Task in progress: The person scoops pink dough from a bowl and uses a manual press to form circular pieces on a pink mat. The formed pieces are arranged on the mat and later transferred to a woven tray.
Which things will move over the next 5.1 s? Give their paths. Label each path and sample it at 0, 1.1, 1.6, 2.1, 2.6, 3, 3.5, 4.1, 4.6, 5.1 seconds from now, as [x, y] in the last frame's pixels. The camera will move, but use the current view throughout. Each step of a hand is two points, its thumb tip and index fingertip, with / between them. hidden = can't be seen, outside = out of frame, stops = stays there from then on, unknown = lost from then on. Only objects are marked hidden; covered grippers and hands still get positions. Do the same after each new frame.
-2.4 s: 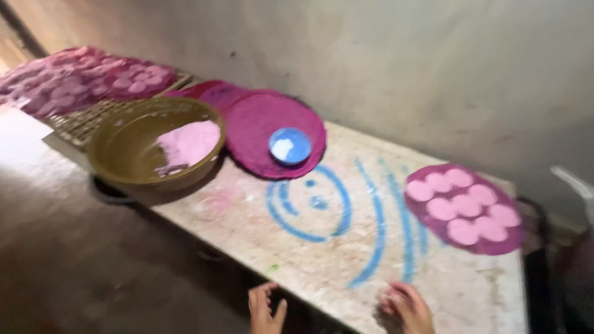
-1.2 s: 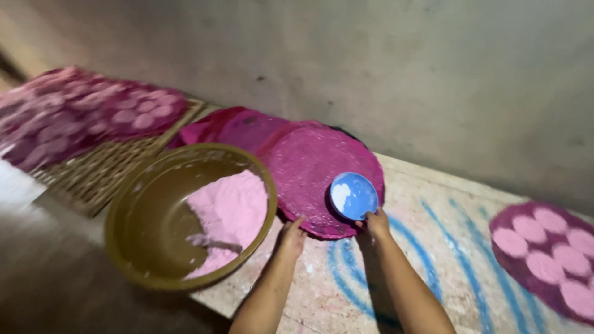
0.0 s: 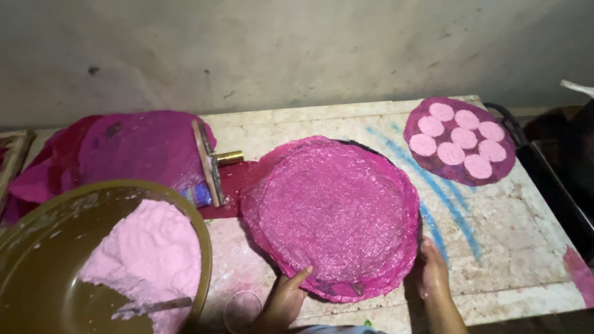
round tray stacked with pink mats: [332, 219] [344, 222] [346, 213] [343, 211] [344, 214] [301, 190] stops
white ring mold: [243, 312] [243, 312] [327, 241] [311, 254] [308, 260] [320, 253] [332, 217] [323, 213] stops
wooden dough press with brass barrel: [212, 161] [212, 161] [212, 161] [212, 161] [212, 161] [212, 161] [212, 161] [216, 148] [12, 283] outside
left hand: [307, 269]/[313, 258] [299, 246]/[267, 239] [305, 254]/[274, 248] [306, 259]/[289, 246] [305, 258]/[286, 243] [318, 247]/[294, 226] [325, 245]/[306, 228] [241, 306]/[234, 289] [121, 299]/[91, 273] outside
right hand: [428, 240]/[421, 232] [354, 205]/[349, 188] [330, 226]/[328, 218] [340, 159]/[351, 132] [322, 205]/[307, 184] [330, 239]/[327, 226] [320, 191]/[316, 179] [215, 163]/[231, 156] [183, 219]/[172, 238] [173, 262]/[165, 242]

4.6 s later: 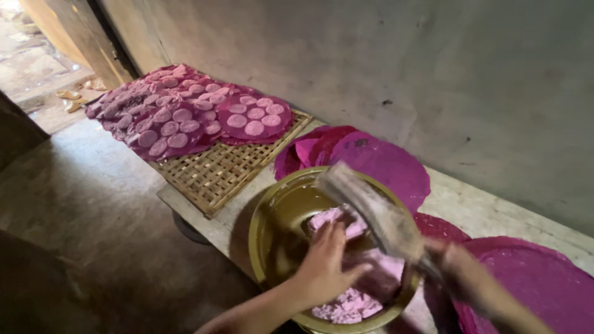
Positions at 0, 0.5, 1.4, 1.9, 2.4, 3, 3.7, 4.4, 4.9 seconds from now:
wooden dough press with brass barrel: [381, 218] [336, 275] [321, 226] [289, 205] [250, 238] [256, 201] [267, 210] [278, 197] [272, 185]
long narrow spatula: [326, 283] [326, 283] [326, 283] [326, 283] [326, 283] [326, 274] [362, 216] [360, 203] [360, 203]
lump of pink dough: [362, 274] [362, 274] [362, 274] [362, 274] [362, 274] [362, 274] [352, 266] [363, 283] [347, 259]
left hand: [359, 267]/[347, 236] [329, 306]/[323, 308] [319, 267]/[323, 259] [297, 237]/[295, 223] [266, 237]/[258, 225] [272, 215]/[259, 199] [288, 224]/[284, 215] [290, 218]/[280, 203] [289, 201]/[278, 188]
right hand: [441, 247]/[409, 253] [393, 269]/[387, 250] [375, 239]/[374, 196] [341, 231]/[339, 218] [421, 297]/[413, 296] [348, 312]/[344, 295] [377, 208]/[370, 202] outside/[297, 304] [277, 303]/[270, 278]

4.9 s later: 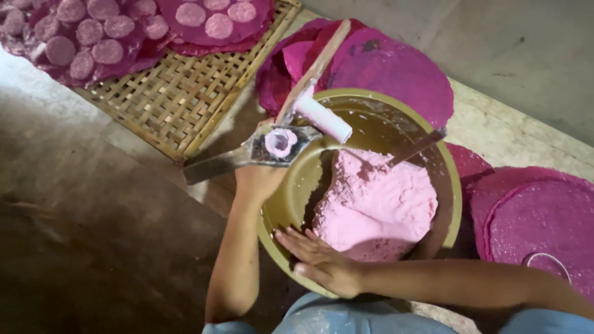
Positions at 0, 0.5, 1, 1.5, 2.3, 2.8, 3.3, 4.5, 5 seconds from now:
lump of pink dough: [373, 206] [380, 209] [378, 212] [377, 213] [356, 207] [369, 205] [353, 200] [366, 207] [365, 220]
left hand: [302, 146]/[285, 126] [298, 150]/[283, 129] [300, 148]/[285, 131] [301, 152]/[284, 130] [297, 142]/[285, 121] [298, 140]/[287, 120] [303, 139]/[291, 118] [299, 150]/[285, 138] [297, 150]/[283, 137]
right hand: [297, 267]/[283, 233] [302, 228]/[296, 196] [304, 222]/[300, 191] [295, 232]/[271, 209] [372, 224]/[348, 191] [365, 213]/[346, 205] [353, 163]/[368, 129] [331, 258]/[309, 241] [311, 215]/[301, 205]

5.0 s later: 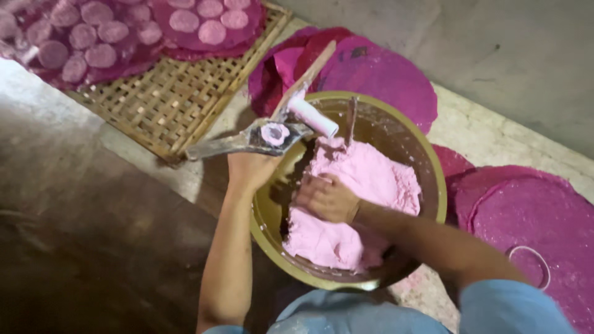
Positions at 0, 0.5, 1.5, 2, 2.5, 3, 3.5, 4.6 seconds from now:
wooden dough press with brass barrel: [278, 126] [281, 122] [287, 166] [313, 183] [307, 182] [310, 188] [317, 184] [279, 122]
long narrow spatula: [353, 121] [353, 121] [362, 245] [406, 206] [354, 203] [349, 200] [350, 197] [328, 198]
left hand: [288, 140]/[275, 128] [286, 145]/[276, 124] [306, 174]/[286, 154] [327, 191]/[324, 161] [316, 198]/[316, 167] [323, 193]/[317, 158] [312, 178]/[302, 137] [284, 133]/[246, 96]
right hand: [301, 208]/[292, 197] [310, 185]/[301, 176] [360, 258]/[341, 237] [445, 212]/[415, 202] [409, 225]/[383, 202] [396, 219]/[376, 198] [391, 218]/[379, 204] [361, 228]/[343, 202]

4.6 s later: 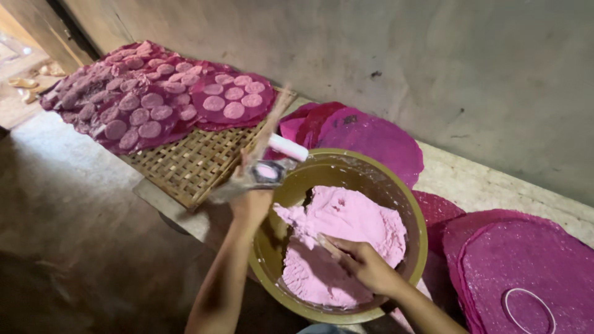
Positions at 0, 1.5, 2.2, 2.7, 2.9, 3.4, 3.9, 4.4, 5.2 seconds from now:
white ring mold: [530, 313] hidden [532, 310] [560, 323] [560, 323] [560, 323] [560, 323] [560, 323] [552, 327]
wooden dough press with brass barrel: [266, 167] outside outside outside outside [574, 317] [558, 299] [563, 302] outside
long narrow spatula: [316, 237] [306, 260] stops
left hand: [272, 176]/[239, 147] outside [509, 298]/[500, 285] [513, 255]/[559, 240] [496, 249]/[511, 245] [467, 249]/[479, 250] [467, 236]/[480, 240] [472, 241]/[486, 243] outside/[526, 287]
right hand: [342, 262]/[326, 238] outside outside outside outside outside outside outside outside

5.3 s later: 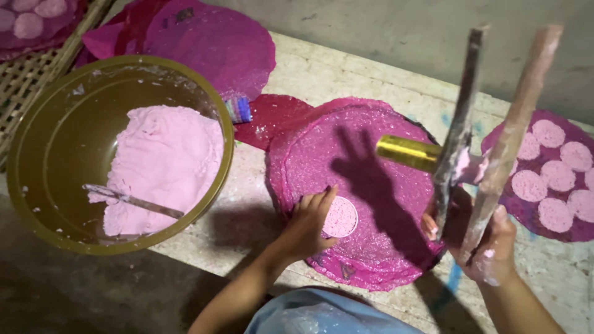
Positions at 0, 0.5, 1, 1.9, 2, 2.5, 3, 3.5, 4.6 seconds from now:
white ring mold: [337, 216] [322, 181] [320, 184] [320, 184] [320, 184] [320, 184] [320, 184] [321, 186] [335, 172]
wooden dough press with brass barrel: [466, 165] [472, 177] [341, 173] [318, 156] [317, 162] [326, 159] [336, 161] [399, 152] [489, 230]
left hand: [338, 242]/[333, 186] [326, 204]/[314, 150] [253, 123]/[280, 129] [239, 116]/[258, 126] [236, 119]/[255, 131] [251, 118]/[268, 129] [274, 135]/[299, 142] [304, 201]/[311, 177] [331, 194]/[328, 139]
right hand: [506, 204]/[436, 199] [507, 218]/[440, 215] [379, 171]/[382, 201] [347, 157]/[355, 172] [344, 163]/[352, 179] [357, 156]/[365, 175] [368, 165]/[370, 181] [429, 180]/[401, 195] [494, 272]/[453, 255]

